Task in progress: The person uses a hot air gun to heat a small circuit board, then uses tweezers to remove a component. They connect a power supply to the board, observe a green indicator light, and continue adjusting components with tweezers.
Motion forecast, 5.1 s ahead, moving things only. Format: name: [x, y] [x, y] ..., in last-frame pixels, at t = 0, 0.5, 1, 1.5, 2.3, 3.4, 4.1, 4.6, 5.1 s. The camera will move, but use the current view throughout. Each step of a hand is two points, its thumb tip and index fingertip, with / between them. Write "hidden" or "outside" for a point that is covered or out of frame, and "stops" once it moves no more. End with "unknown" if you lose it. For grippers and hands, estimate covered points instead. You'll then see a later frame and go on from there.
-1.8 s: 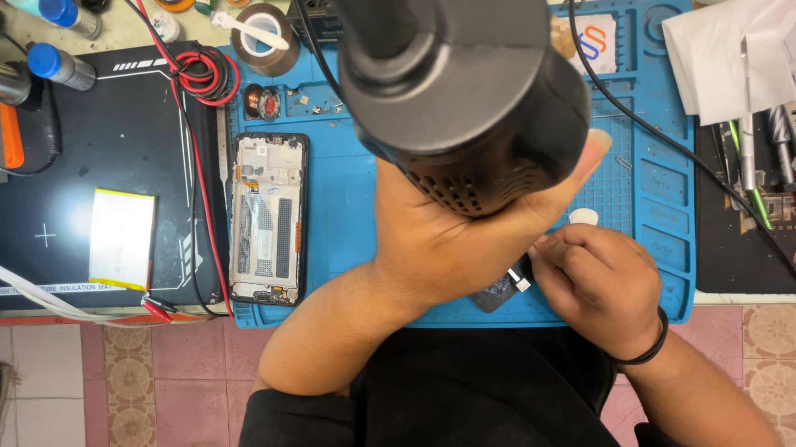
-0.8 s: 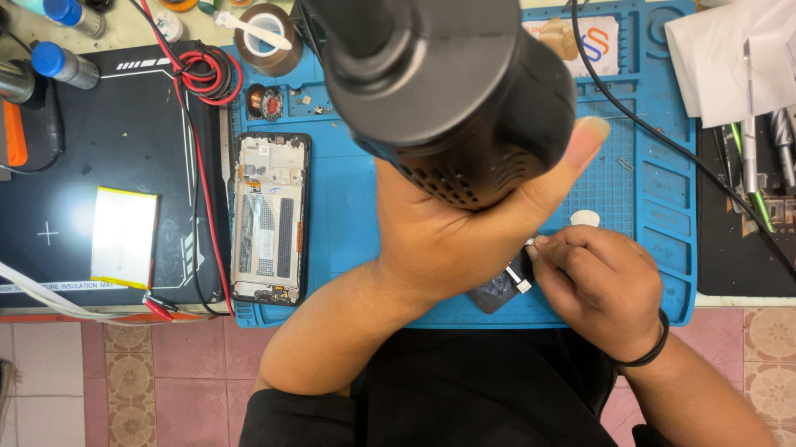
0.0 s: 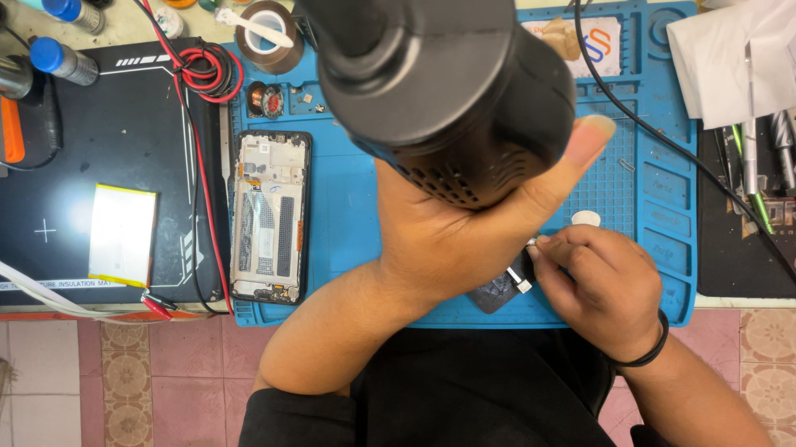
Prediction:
black hot air gun: [445, 94] [453, 100] [439, 101] [426, 101] [360, 114] [315, 108] [420, 118] [444, 124] [450, 122]
thin metal tweezers with white band: [532, 242] [535, 241] [532, 240] [532, 239] [544, 247] [542, 274] [554, 245] [546, 249] [541, 245]
black holder with clamped circuit board: [499, 286] [499, 286] [499, 286] [499, 286] [499, 286] [490, 263] [466, 303] stops
left hand: [596, 148]/[547, 186] [601, 154]/[549, 173] [594, 149]/[544, 174] [584, 143]/[539, 178] [533, 161]/[487, 199] [518, 134]/[449, 211] [574, 182]/[531, 178] [585, 198]/[540, 185] [586, 203]/[543, 184]
right hand: [534, 248]/[548, 250] [534, 248]/[551, 252] [534, 246]/[551, 250] [535, 247]/[553, 249] [560, 261]/[571, 252] [507, 310]/[553, 253] [566, 265]/[561, 239] [551, 259]/[554, 245] [549, 257]/[554, 246]

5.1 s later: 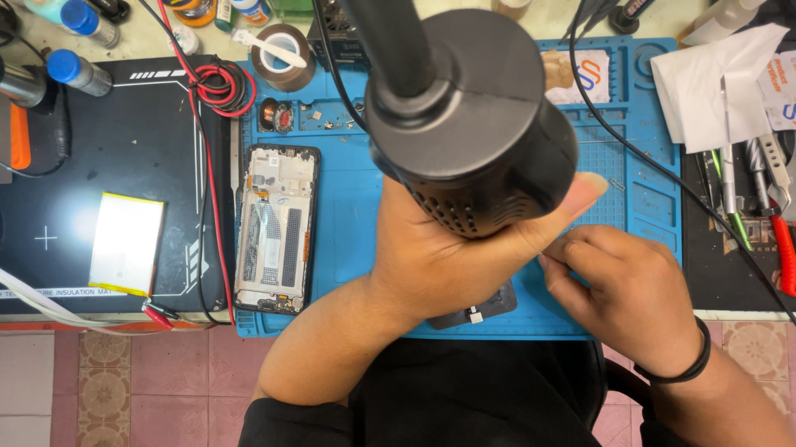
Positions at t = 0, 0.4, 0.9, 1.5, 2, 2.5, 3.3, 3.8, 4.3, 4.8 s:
black hot air gun: [470, 134] [451, 128] [448, 129] [461, 120] [452, 107] [454, 108] [458, 112] [462, 107] [471, 110] [441, 118]
left hand: [590, 207]/[552, 190] [577, 199]/[530, 183] [576, 198]/[532, 191] [576, 188]/[542, 176] [570, 175]/[538, 171] [575, 176]/[538, 172] [580, 179]/[543, 179] [583, 172]/[547, 181] [587, 179]/[550, 166] [569, 166]/[528, 173]
right hand: [545, 265]/[550, 254] [545, 265]/[555, 260] [549, 262]/[544, 245] [544, 259]/[545, 246] [542, 259]/[544, 248] [535, 259]/[532, 232] [510, 271]/[537, 240] [508, 271]/[543, 247] [507, 271]/[540, 244] [505, 270]/[544, 249]

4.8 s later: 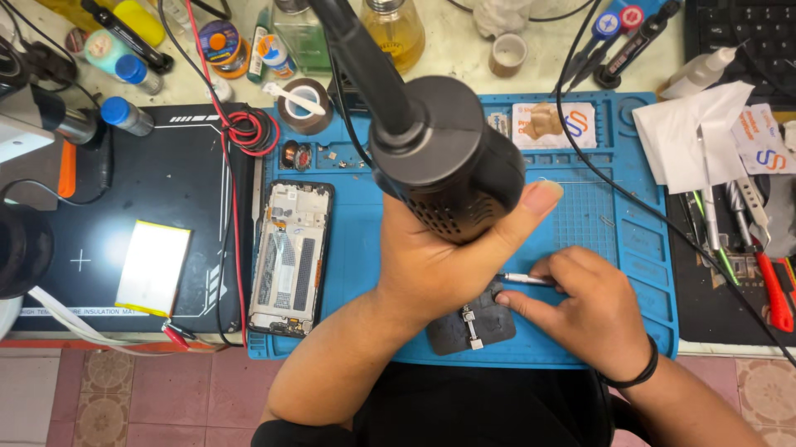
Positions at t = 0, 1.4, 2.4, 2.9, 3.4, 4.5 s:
black hot air gun: [445, 161] [441, 157] [421, 142] [424, 144] [422, 143] [426, 154]
left hand: [549, 201]/[517, 206] [538, 192]/[510, 186] [523, 179]/[493, 189] [526, 182]/[496, 195] [522, 180]/[492, 197] [530, 195]/[499, 197]

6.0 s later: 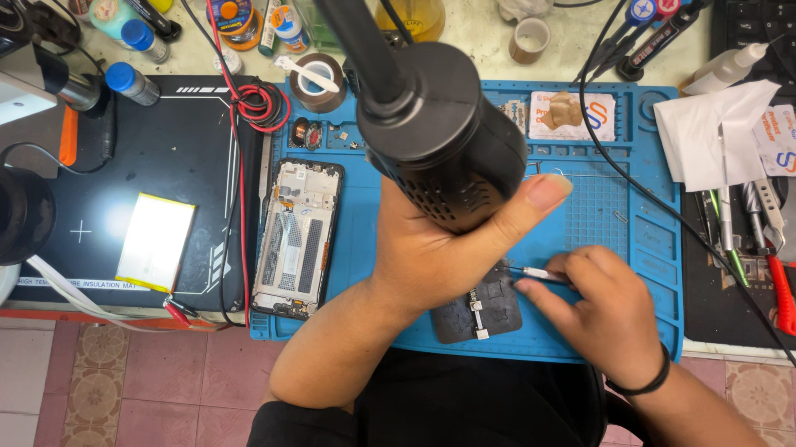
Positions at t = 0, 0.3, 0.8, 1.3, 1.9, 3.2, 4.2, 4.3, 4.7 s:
black hot air gun: [439, 142] [441, 137] [464, 134] [460, 133] [461, 133] [443, 133] [446, 139] [417, 127] [390, 127]
thin metal tweezers with white band: [537, 273] [535, 285] [509, 276] [504, 276] [506, 277] [503, 272] [560, 280] [538, 302] [477, 314]
black holder with clamped circuit board: [476, 302] [476, 302] [476, 302] [476, 302] [476, 302] [476, 302] [476, 302] [476, 302] [480, 279]
left hand: [557, 195]/[521, 202] [549, 203]/[502, 215] [550, 211]/[516, 173] [543, 208]/[501, 160] [546, 210]/[507, 162] [544, 199]/[509, 178] [547, 191]/[514, 193] [533, 180]/[500, 193] [520, 164]/[471, 211]
right hand: [525, 287]/[551, 270] [536, 298]/[542, 276] [520, 291]/[524, 278] [516, 292]/[519, 278] [518, 290]/[520, 276] [515, 284]/[526, 280] [542, 305]/[558, 283] [512, 329]/[539, 300] [444, 352]/[505, 323]

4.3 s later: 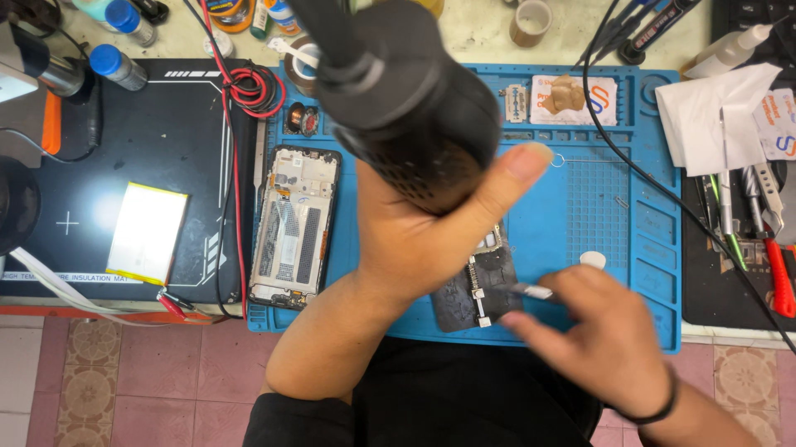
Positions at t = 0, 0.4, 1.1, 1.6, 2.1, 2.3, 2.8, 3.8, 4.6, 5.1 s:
black hot air gun: [410, 112] [382, 112] [321, 104] [329, 103] [340, 104] [343, 106] [447, 146] [496, 150] [505, 152] [496, 149]
thin metal tweezers with white band: [536, 292] [474, 304] [469, 301] [518, 294] [548, 258] [544, 254] [544, 261] [543, 278] hidden hidden
black holder with clamped circuit board: [475, 276] [479, 271] [471, 273] [483, 274] [490, 271] [490, 270] [517, 279] [527, 271] stops
left hand: [534, 167]/[499, 181] [520, 150]/[469, 201] [457, 125]/[440, 167] [467, 134]/[452, 179] [471, 139]/[441, 190] [478, 144]/[444, 193] [550, 231]/[517, 213] [588, 240]/[554, 194] [586, 236]/[551, 193] [583, 230]/[547, 195]
right hand: [510, 319]/[537, 289] [441, 343]/[503, 313] [440, 331]/[497, 315] [518, 334]/[534, 286] [533, 333]/[549, 230] [534, 327]/[549, 228] [554, 303]/[538, 223] [549, 287]/[564, 286] [549, 280]/[571, 289] [546, 281]/[568, 287]

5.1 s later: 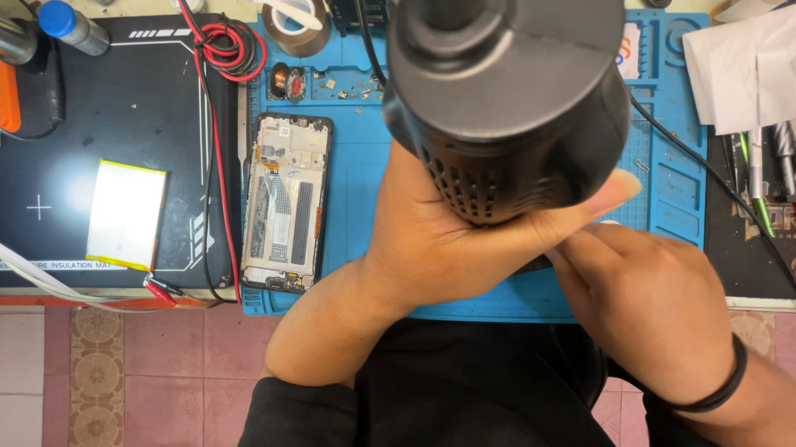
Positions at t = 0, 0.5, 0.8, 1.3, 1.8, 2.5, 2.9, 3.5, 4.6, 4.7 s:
black hot air gun: [506, 109] [492, 113] [485, 113] [508, 117] [502, 114] [477, 123] [353, 109] [487, 129] [467, 124] [464, 116]
left hand: [612, 208]/[569, 166] [612, 212]/[570, 185] [600, 211]/[560, 175] [599, 226]/[557, 171] [600, 223]/[554, 163] [592, 231]/[556, 173] [552, 205]/[519, 213] [599, 242]/[550, 131] [597, 226]/[554, 170] [598, 219]/[550, 159]
right hand: [556, 254]/[579, 261] [549, 263]/[559, 259] [548, 263]/[559, 258] [549, 262]/[558, 260] [547, 262]/[556, 259] [546, 265]/[557, 259] [548, 266]/[560, 263] [543, 266]/[558, 267] [561, 268]/[577, 270] [554, 267]/[569, 266]

